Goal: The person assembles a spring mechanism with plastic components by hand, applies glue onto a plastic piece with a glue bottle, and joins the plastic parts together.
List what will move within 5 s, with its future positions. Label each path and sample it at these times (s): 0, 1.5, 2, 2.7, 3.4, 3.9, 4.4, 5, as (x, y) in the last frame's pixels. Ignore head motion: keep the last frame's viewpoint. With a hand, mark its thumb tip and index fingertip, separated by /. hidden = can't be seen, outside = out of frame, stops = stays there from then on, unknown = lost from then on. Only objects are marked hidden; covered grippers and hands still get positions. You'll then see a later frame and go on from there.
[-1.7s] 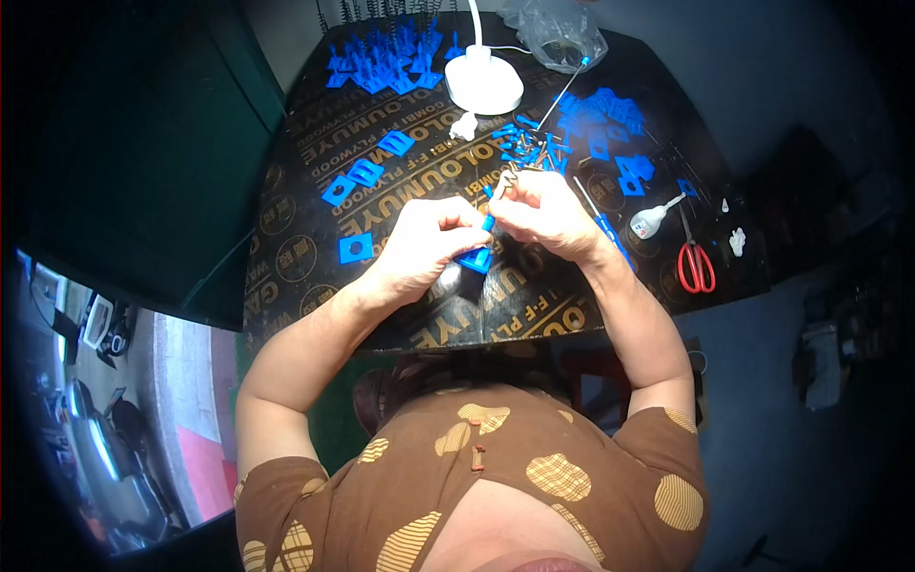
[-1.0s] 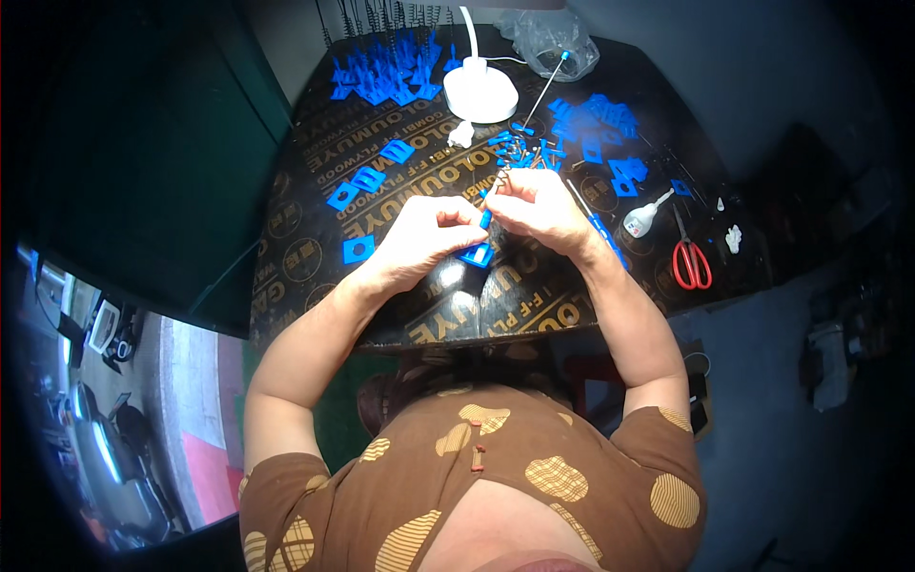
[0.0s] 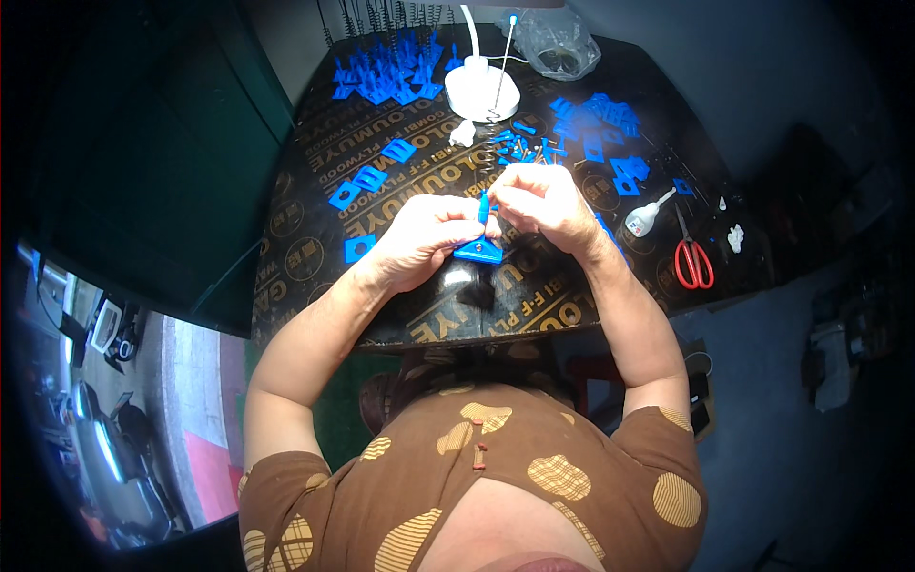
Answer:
blue plastic base with spring and rod: (483, 210) (490, 223) (488, 226) (398, 224) (395, 217) (407, 216) stops
left hand: (480, 227)/(493, 226) (488, 239)/(482, 240) (486, 247)/(488, 241) (403, 245)/(398, 245) (396, 236)/(387, 242) (405, 235)/(392, 241) (413, 242)/(400, 246) (409, 244)/(398, 249)
right hand: (496, 191)/(490, 203) (488, 211)/(494, 216) (503, 214)/(494, 199) (500, 184)/(491, 186) (497, 183)/(490, 186) (504, 175)/(484, 167) (766, 453)/(826, 377) (665, 571)/(608, 554)

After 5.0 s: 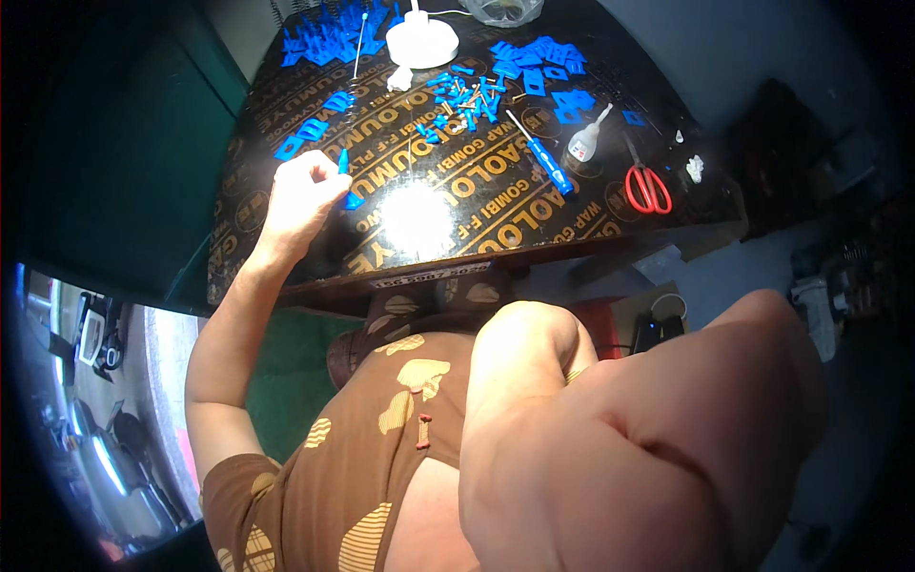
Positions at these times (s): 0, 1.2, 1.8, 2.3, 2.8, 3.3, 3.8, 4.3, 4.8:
blue plastic base with spring and rod: (343, 162) (349, 159) (344, 151) (341, 136) (365, 133) (391, 140) (389, 139) (392, 147) (383, 146)
left hand: (346, 182)/(335, 188) (355, 178)/(339, 187) (347, 170)/(339, 178) (346, 154)/(337, 161) (367, 150)/(354, 154) (386, 158)/(373, 148) (381, 154)/(372, 144) (385, 162)/(383, 159) (375, 160)/(371, 147)
right hand: (620, 515)/(505, 467) (327, 515)/(307, 470) (359, 562)/(327, 484) (357, 274)/(367, 283) (387, 102)/(383, 114) (398, 122)/(401, 131) (401, 125)/(403, 131) (398, 128)/(399, 136) (393, 134)/(395, 141)

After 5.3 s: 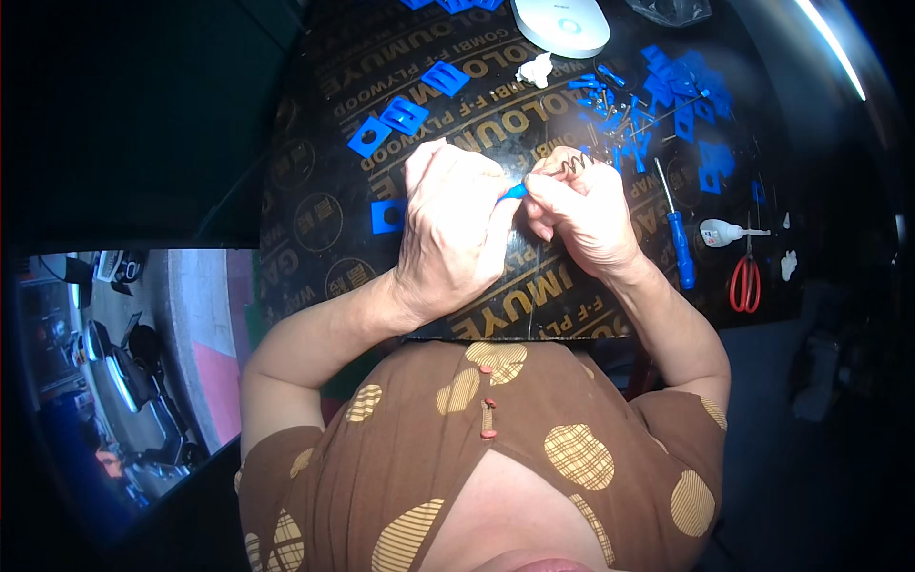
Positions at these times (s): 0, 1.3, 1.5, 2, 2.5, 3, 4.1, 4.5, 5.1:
blue plastic base with spring and rod: (516, 192) (534, 200) (532, 206) (532, 200) (474, 183) (368, 41) outside stops
left hand: (505, 205)/(508, 192) (526, 216)/(531, 223) (528, 215)/(531, 229) (524, 211)/(517, 200) (477, 201)/(470, 201) (374, 46)/(367, 47) (375, 6)/outside (361, 33)/(357, 26) (573, 250)/(583, 229)
right hand: (531, 179)/(532, 189) (535, 172)/(549, 193) (532, 176)/(545, 194) (532, 170)/(547, 189) (548, 155)/(527, 176) (548, 156)/(530, 182) (546, 169)/(531, 185) (551, 196)/(534, 201) (672, 571)/(604, 571)

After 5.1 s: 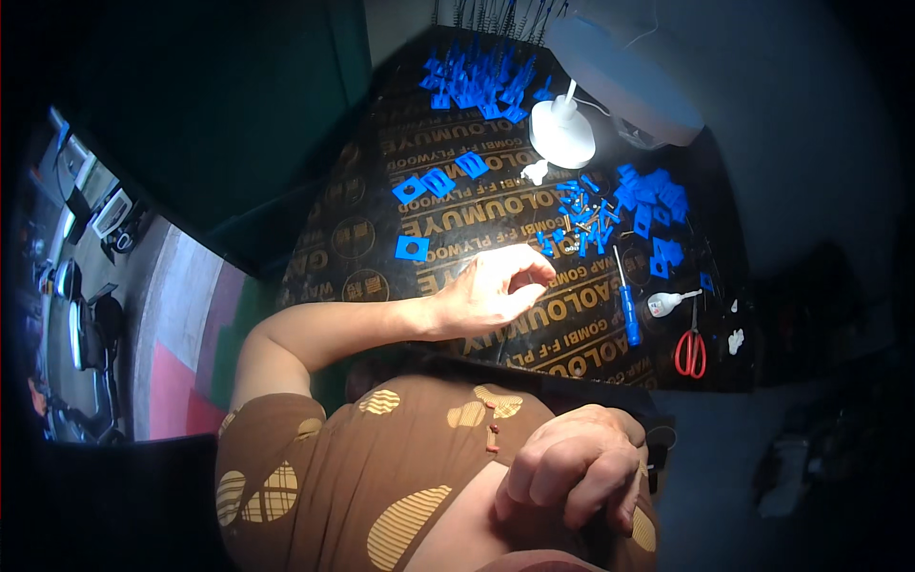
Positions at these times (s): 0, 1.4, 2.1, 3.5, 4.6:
right hand: (639, 526)/(566, 526) (646, 488)/(575, 474) (648, 479)/(574, 466) (638, 473)/(552, 460) (635, 467)/(549, 460)

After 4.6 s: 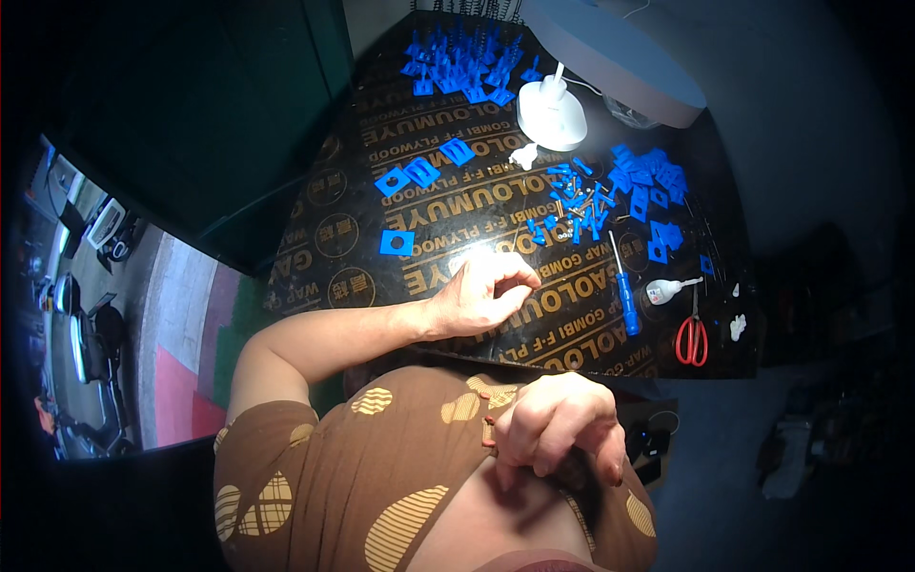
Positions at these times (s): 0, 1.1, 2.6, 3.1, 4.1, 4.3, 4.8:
left hand: (526, 290)/(535, 286) (523, 293)/(532, 287) (578, 463)/(580, 457) (507, 359)/(510, 367) (519, 400)/(522, 380) (525, 401)/(519, 383) (513, 375)/(502, 366)
right hand: (631, 476)/(540, 470) (563, 316)/(548, 308) (555, 166)/(554, 179) outside outside outside outside

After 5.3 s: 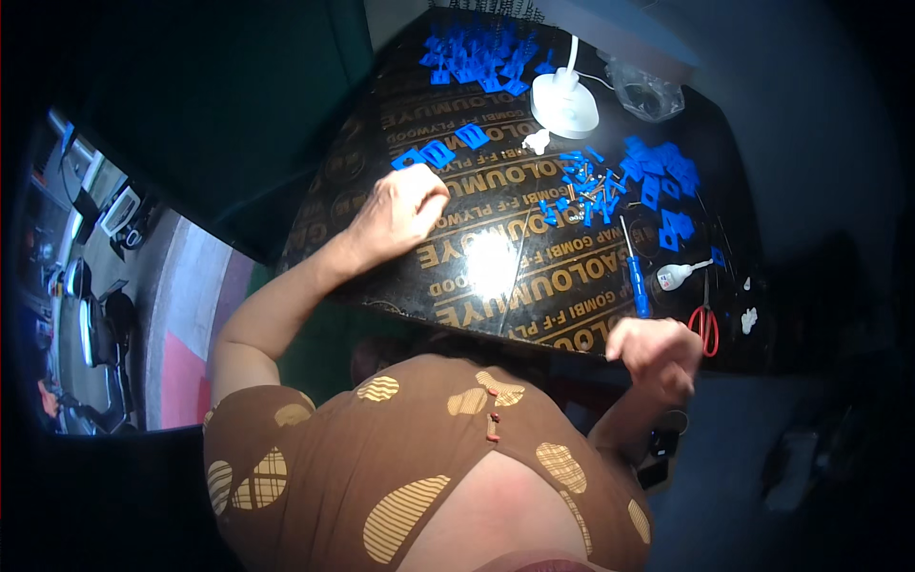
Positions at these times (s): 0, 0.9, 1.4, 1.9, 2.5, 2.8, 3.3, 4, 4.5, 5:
blue square plate with round hole: (411, 218) (411, 218) (411, 218) (412, 216) (518, 172) (545, 179) (546, 191) (553, 183) (537, 164) (522, 142)
small stack of blue plastic plates: (437, 153) (458, 162) (452, 159) (452, 159) (452, 159) (452, 159) (452, 159) (452, 159) (452, 159) hidden
left hand: (437, 197)/(440, 195) (452, 162)/(462, 150) (414, 181)/(415, 175) (408, 222)/(406, 201) (524, 159)/(516, 177) (548, 164)/(552, 178) (548, 176)/(556, 192) (537, 165)/(551, 179) (523, 149)/(530, 160) (507, 124)/(527, 134)
right hand: (679, 371)/(652, 354) (615, 306)/(600, 301) (617, 305)/(602, 301) (615, 303)/(602, 302) (581, 204)/(569, 203) (565, 174)/(558, 187) (567, 179)/(564, 194) (570, 172)/(559, 177) (568, 174)/(561, 174) (536, 193)/(546, 187)

